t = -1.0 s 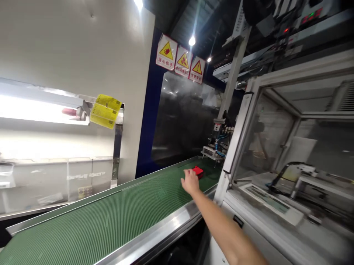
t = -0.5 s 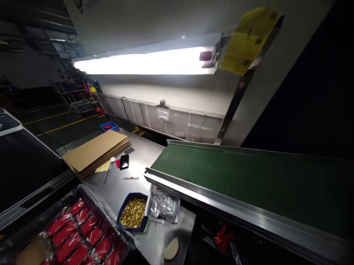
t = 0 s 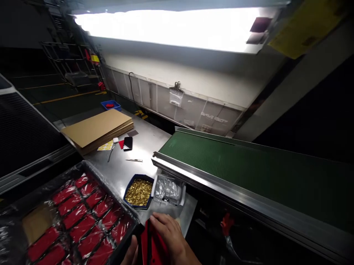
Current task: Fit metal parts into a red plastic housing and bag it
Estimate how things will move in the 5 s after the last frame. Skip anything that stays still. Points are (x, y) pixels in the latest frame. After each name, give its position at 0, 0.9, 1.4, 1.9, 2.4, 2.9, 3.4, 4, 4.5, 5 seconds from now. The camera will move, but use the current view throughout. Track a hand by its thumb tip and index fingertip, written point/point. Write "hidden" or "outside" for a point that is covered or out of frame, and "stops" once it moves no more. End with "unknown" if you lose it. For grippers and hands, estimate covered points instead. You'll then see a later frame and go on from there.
red and black plastic housing: (154, 246) outside outside outside outside outside outside outside outside outside
beige half-round pad: (178, 230) (182, 235) (162, 246) outside outside outside outside (163, 234) (162, 232) (162, 232)
small metal trimming tool: hidden hidden hidden hidden hidden hidden hidden hidden (168, 208) (162, 202)
right hand: (147, 255)/(148, 225) (183, 223)/(185, 236) unknown

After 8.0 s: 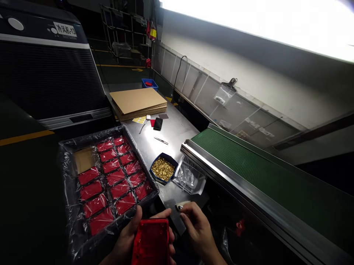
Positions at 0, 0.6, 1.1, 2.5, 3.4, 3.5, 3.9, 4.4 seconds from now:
red and black plastic housing: (152, 242) (160, 244) (162, 247) (161, 247) (157, 237) (157, 237) (161, 245) (160, 250)
small metal trimming tool: (179, 208) (197, 204) (177, 214) (169, 215) (158, 224) (158, 224) (169, 219) (158, 224)
left hand: (139, 205)/(171, 210) (149, 206)/(175, 214) (153, 205)/(172, 209) (152, 204)/(169, 208) (148, 202)/(165, 203) (148, 203)/(165, 202) (147, 203)/(165, 206) (153, 205)/(175, 209)
right hand: (183, 214)/(182, 215) (199, 202)/(197, 206) (178, 219)/(172, 211) (173, 219)/(169, 226) (162, 230)/(160, 236) (162, 230)/(160, 237) (172, 225)/(168, 226) (166, 227)/(162, 228)

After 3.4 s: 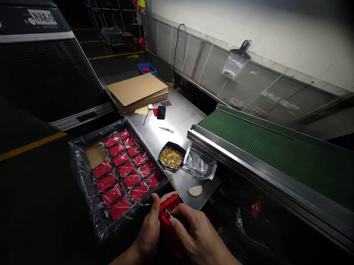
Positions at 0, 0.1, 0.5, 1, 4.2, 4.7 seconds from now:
red and black plastic housing: (169, 225) (169, 225) (174, 232) (172, 237) (205, 222) (202, 227)
small metal trimming tool: (168, 214) (167, 214) (179, 209) (168, 214) (231, 191) (221, 190)
left hand: (156, 193)/(174, 192) (156, 193)/(174, 191) (155, 194)/(175, 195) (162, 195)/(185, 197) (187, 207)/(185, 215) (193, 202)/(194, 209)
right hand: (173, 220)/(171, 225) (172, 220)/(171, 226) (182, 215)/(179, 215) (177, 217)/(172, 217) (237, 195)/(219, 198) (227, 194)/(210, 201)

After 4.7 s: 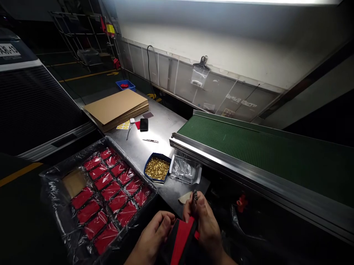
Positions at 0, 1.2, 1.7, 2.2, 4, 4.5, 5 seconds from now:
red and black plastic housing: (180, 240) (174, 232) (161, 239) (152, 254) outside stops
small metal trimming tool: (196, 197) (208, 211) (185, 210) (170, 197) hidden (170, 183) (170, 183)
small clear plastic bag: hidden hidden hidden hidden (206, 226) outside outside
left hand: (169, 216)/(176, 221) (174, 255)/(161, 203) (149, 222)/(156, 215) (143, 221)/(140, 233) (190, 228)/(190, 220) outside outside
right hand: (200, 199)/(187, 210) (209, 213)/(201, 213) (186, 201)/(183, 214) (168, 197)/(171, 201) (208, 226)/(205, 226) outside outside

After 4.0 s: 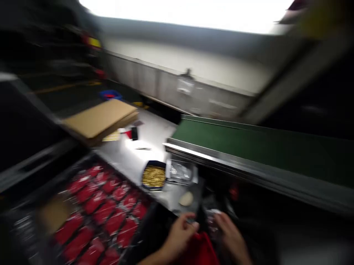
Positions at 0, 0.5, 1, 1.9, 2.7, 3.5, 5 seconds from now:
red and black plastic housing: (200, 250) (200, 250) (200, 250) (200, 250) outside outside (77, 205)
small clear plastic bag: (213, 221) outside outside outside outside outside (71, 205)
left hand: (199, 226)/(196, 220) outside outside outside unknown
right hand: (216, 219)/(212, 221) outside outside outside outside outside unknown

